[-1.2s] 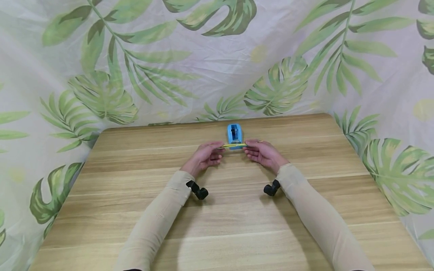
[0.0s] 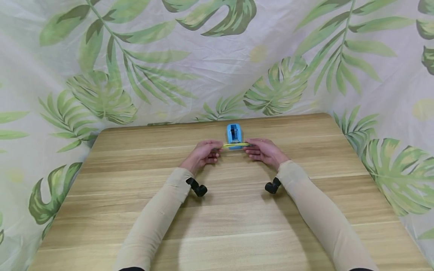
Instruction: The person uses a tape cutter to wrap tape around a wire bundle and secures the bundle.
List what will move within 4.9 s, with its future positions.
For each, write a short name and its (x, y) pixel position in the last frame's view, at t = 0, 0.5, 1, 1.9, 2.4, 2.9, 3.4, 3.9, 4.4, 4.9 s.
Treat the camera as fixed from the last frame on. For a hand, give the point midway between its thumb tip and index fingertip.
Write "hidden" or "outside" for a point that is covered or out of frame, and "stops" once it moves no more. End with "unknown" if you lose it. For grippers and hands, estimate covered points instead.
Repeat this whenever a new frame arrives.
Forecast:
left hand: (215, 144) (216, 144) (216, 144) (216, 146) (218, 141) (224, 139) (224, 138) (223, 138) (223, 138) (211, 138)
right hand: (238, 141) (238, 141) (236, 141) (226, 144) stops

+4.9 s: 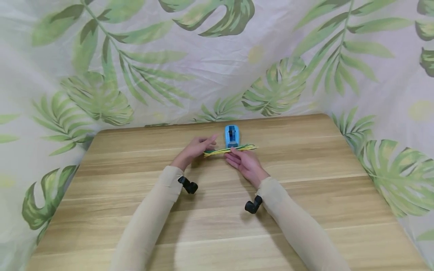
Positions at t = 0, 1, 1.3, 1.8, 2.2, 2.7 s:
left hand: (209, 139) (204, 147) (206, 147) stops
right hand: (223, 148) (234, 143) (226, 150) (222, 151) stops

